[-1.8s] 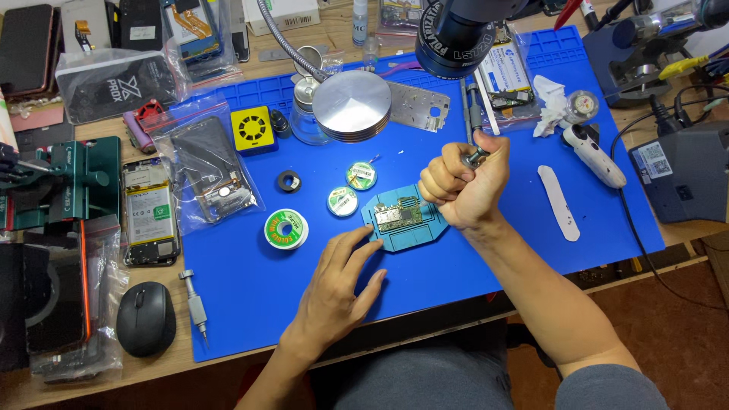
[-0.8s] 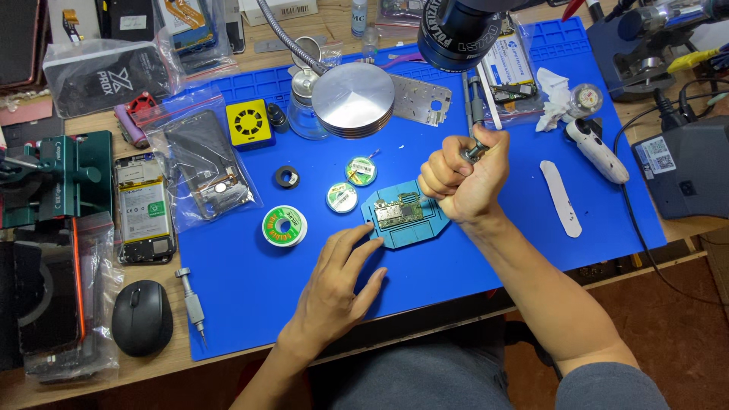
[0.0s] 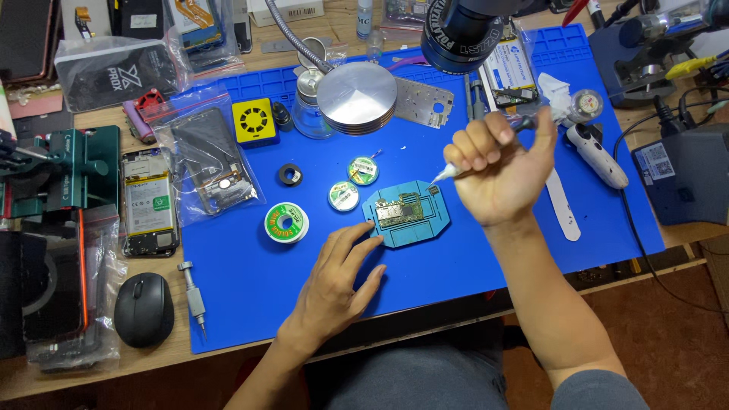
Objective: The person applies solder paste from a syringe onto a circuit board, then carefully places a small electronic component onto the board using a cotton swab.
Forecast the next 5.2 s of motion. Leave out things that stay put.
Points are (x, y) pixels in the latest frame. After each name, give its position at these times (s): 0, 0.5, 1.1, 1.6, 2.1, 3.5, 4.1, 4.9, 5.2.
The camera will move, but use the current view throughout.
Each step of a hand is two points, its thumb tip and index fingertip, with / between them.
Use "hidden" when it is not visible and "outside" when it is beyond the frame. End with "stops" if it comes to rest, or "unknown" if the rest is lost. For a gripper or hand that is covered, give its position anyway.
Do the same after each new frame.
purple solder paste syringe: (484, 147) (470, 169) (476, 195) stops
small green desoldering wick spool: (343, 196) (343, 196) (392, 224) (428, 298) (407, 265) (444, 260) (418, 233) (427, 235) (426, 233)
green-handled soldering iron: hidden hidden hidden outside outside outside (485, 238) (480, 234) (479, 236)
left hand: (383, 267)/(380, 237) (350, 231)/(345, 209) (393, 240)/(398, 209) (433, 312)/(445, 298) (404, 275)/(415, 261) (429, 271)/(448, 256) (411, 237)/(416, 229) (414, 241)/(425, 230) (416, 240)/(423, 230)
right hand: (547, 107)/(507, 145) (457, 174)/(465, 162) (454, 220)/(448, 200) (429, 261)/(427, 273) outside outside (456, 232)/(451, 218) (457, 245)/(457, 227) (458, 245)/(455, 228)

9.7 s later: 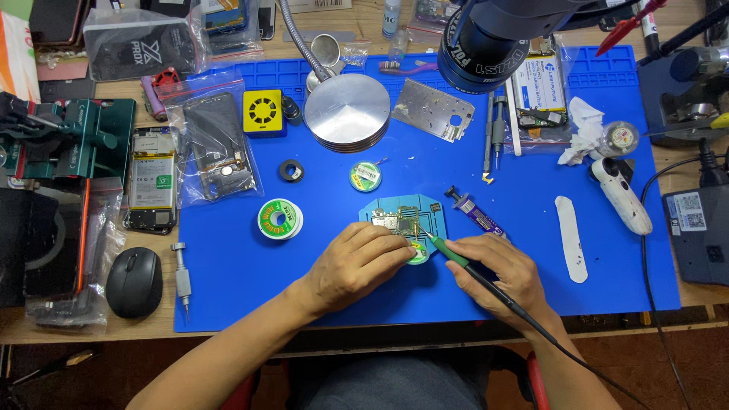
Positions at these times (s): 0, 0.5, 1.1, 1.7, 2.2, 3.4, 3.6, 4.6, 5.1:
small green desoldering wick spool: (417, 253) (415, 251) (416, 253) (416, 252) (417, 252) (417, 254) (416, 254) (366, 276) (397, 277)
green-handled soldering iron: (469, 269) (467, 268) (467, 270) (467, 268) (469, 269) (470, 269) (471, 269) (454, 248) (468, 248)
teal holder with circuit board: (402, 222) (402, 222) (402, 222) (402, 222) (402, 222) (402, 222) (402, 222) (412, 244) (409, 237)
left hand: (408, 256)/(412, 250) (406, 257)/(411, 249) (407, 261)/(411, 253) (406, 258)/(412, 250) (408, 258)/(413, 250) (409, 262)/(412, 254) (409, 262)/(411, 253) (362, 285)/(361, 274) (385, 279)/(396, 273)
right hand: (448, 261)/(446, 247) (445, 261)/(441, 245) (446, 264)/(443, 251) (447, 262)/(443, 248) (449, 264)/(445, 249) (449, 264)/(445, 250) (451, 265)/(447, 249) (398, 289)/(436, 239) (441, 263)/(435, 235)

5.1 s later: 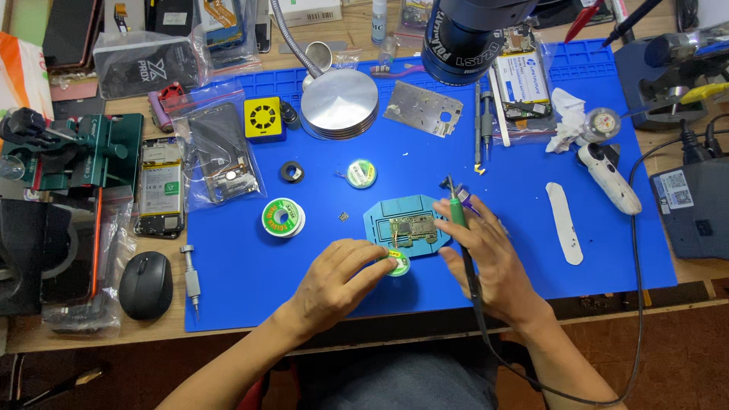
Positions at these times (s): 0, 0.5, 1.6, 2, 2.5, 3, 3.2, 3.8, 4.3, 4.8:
green-handled soldering iron: (462, 231) (457, 266) (444, 263) stops
right hand: (438, 248)/(430, 221) (437, 268)/(435, 247) (429, 262)/(422, 249) (430, 262)/(421, 247) (429, 261)/(423, 247) stops

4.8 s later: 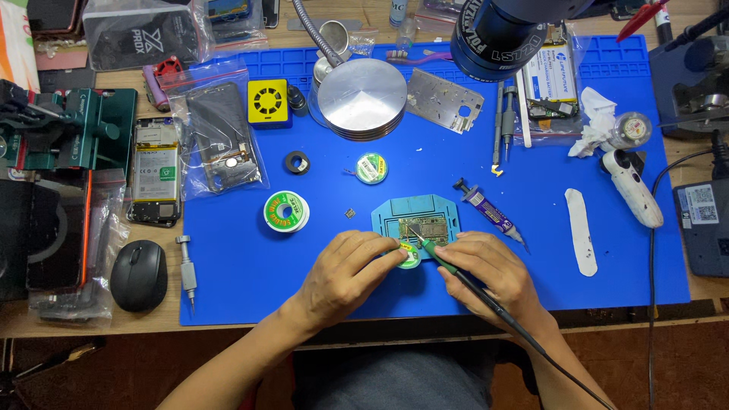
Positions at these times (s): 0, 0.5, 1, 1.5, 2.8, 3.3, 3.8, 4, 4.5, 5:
small green desoldering wick spool: (408, 256) (409, 259) (406, 299) (352, 240) (377, 238) (424, 163) (414, 169) stops
green-handled soldering iron: (458, 272) (458, 274) (498, 281) (723, 314) hidden hidden hidden hidden hidden hidden
left hand: (394, 259)/(407, 251) (395, 261)/(406, 255) (391, 318)/(400, 299) (342, 253)/(349, 242) (367, 257)/(374, 241) (416, 175)/(418, 167) (306, 202)/(307, 190) (313, 223)/(312, 212) (312, 269)/(313, 263) (277, 361)/(267, 370)
right hand: (439, 269)/(437, 257) (438, 273)/(436, 258) (478, 276)/(481, 261) (691, 294)/(700, 287) (711, 249)/(706, 266) (495, 220)/(503, 202) (490, 199)/(487, 183) (454, 209)/(446, 196) (417, 265)/(431, 279) (343, 323)/(354, 327)

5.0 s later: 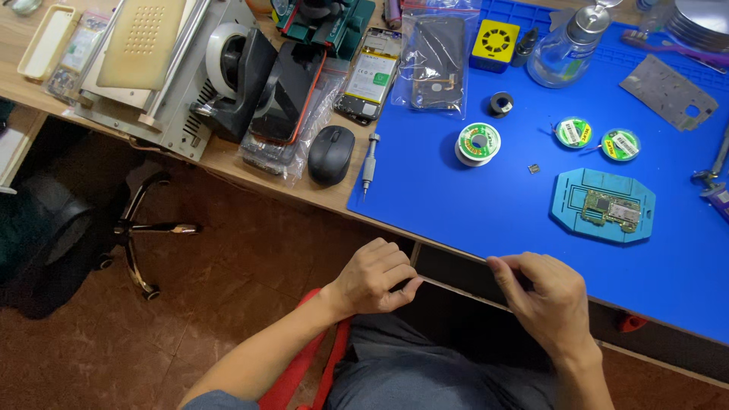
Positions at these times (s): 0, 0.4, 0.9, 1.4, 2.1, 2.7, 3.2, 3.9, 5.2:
white desk drawer: hidden hidden hidden (283, 223) (269, 251) (273, 253) (271, 250) hidden hidden
black-handled scissors: hidden hidden hidden hidden hidden hidden hidden (330, 252) (720, 281)
left hand: (419, 272)/(405, 276) (328, 217)/(339, 219) (315, 193)/(319, 202) (310, 290)/(319, 299) (286, 247)/(294, 242) (308, 247)/(320, 241) (329, 241)/(332, 235) (301, 278)/(307, 273) (558, 122)/(581, 112)
right hand: (495, 262)/(501, 272) (474, 251)/(480, 262) (396, 282)/(399, 290) (332, 282)/(341, 272) (311, 295)/(322, 295) (297, 303)/(310, 299) (295, 298)/(308, 293) (356, 273)/(351, 265) (689, 295)/(690, 261)

